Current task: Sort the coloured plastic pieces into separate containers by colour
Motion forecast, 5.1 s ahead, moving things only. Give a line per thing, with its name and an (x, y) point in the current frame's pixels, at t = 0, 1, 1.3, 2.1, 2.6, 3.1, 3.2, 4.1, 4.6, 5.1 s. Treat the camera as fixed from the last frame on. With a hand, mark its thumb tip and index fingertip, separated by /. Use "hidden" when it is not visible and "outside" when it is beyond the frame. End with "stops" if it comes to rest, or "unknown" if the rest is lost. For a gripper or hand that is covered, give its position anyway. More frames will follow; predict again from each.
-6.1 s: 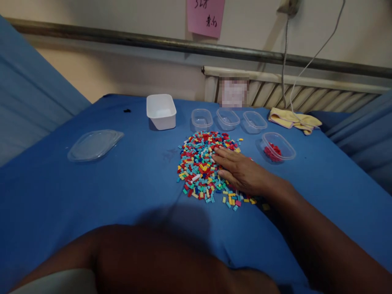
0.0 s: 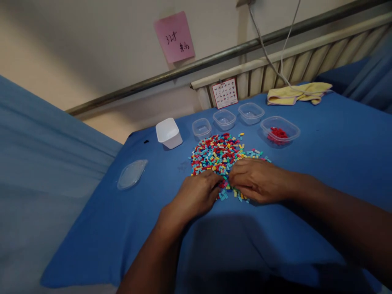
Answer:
small red plastic piece: (221, 185) hidden hidden (229, 160) (229, 165) (238, 149) (266, 127) hidden hidden hidden
small red plastic piece: hidden hidden hidden hidden hidden hidden hidden hidden (227, 184) (230, 170)
left hand: (219, 187)/(223, 185) (227, 186)/(224, 186) (223, 185)/(222, 185) (235, 161)/(233, 163) (235, 166)/(229, 155) (230, 171)/(231, 159) (225, 179)/(228, 174) (223, 198)/(222, 201) (228, 189)/(226, 191) (235, 170)/(231, 170)
right hand: (239, 189)/(240, 194) (238, 186)/(238, 189) (237, 183)/(235, 186) (234, 166)/(227, 163) (234, 168)/(227, 167) (248, 151)/(242, 150) (268, 132)/(261, 128) (259, 141)/(254, 141) (239, 172)/(232, 170) (234, 174)/(228, 174)

